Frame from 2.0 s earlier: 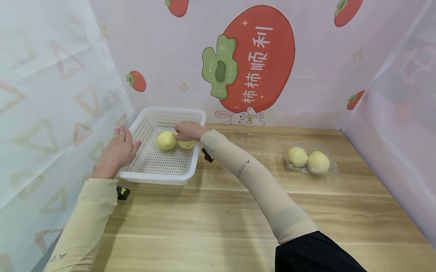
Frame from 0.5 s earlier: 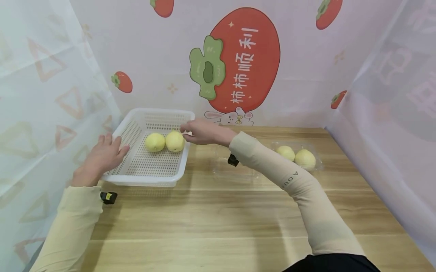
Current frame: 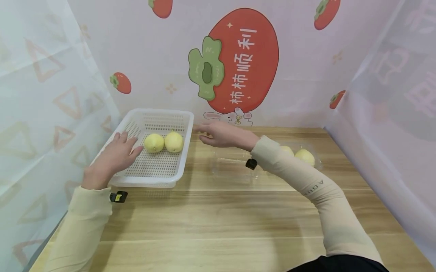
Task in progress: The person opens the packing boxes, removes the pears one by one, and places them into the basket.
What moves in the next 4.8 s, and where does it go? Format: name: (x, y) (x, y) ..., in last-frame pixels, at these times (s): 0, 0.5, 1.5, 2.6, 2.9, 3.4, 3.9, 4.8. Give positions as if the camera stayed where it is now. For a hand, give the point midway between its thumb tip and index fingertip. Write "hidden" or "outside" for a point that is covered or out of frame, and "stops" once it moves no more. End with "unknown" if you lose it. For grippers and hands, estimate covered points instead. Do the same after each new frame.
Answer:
left hand: (135, 143) (161, 142) (221, 146) (273, 161) (275, 161) (287, 163) (299, 166) (299, 169)
right hand: (193, 136) (221, 134) (276, 124) (307, 137) (311, 142) (313, 150) (313, 154) (315, 157)

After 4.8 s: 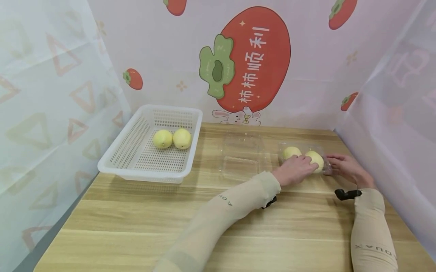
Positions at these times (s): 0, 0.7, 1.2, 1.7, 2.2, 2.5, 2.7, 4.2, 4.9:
left hand: (308, 170) (306, 168) (306, 166) (306, 167) (311, 166) (313, 164) (316, 165) (317, 162) (322, 151)

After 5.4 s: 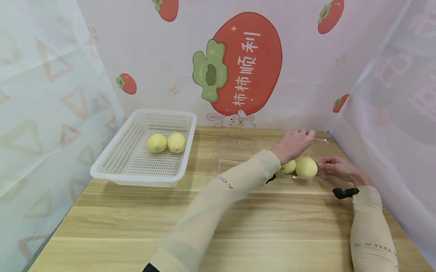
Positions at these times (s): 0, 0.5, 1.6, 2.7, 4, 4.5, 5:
left hand: (305, 139) (288, 130) (269, 152) (268, 140) (257, 119) (237, 117) (214, 119)

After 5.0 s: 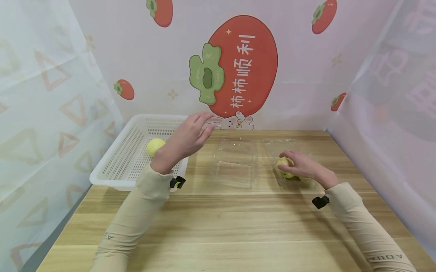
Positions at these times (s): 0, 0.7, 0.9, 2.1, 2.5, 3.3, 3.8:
left hand: (211, 121) (174, 124) (163, 119) (130, 123) (127, 125) stops

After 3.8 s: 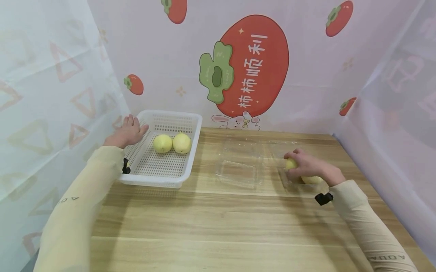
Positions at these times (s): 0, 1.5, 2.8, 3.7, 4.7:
yellow pear: (293, 165) (239, 135) (177, 141) (159, 160) (157, 165)
right hand: (285, 165) (229, 137) (167, 142) (147, 162) (144, 169)

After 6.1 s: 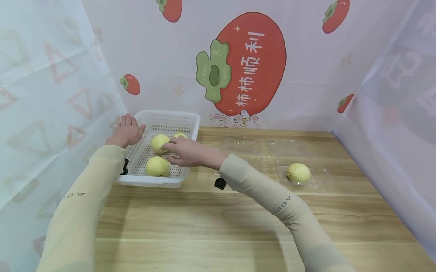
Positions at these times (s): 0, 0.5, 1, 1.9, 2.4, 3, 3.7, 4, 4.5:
right hand: (160, 155) (175, 158) (201, 159) (245, 158) (264, 158) (280, 162) (284, 169) stops

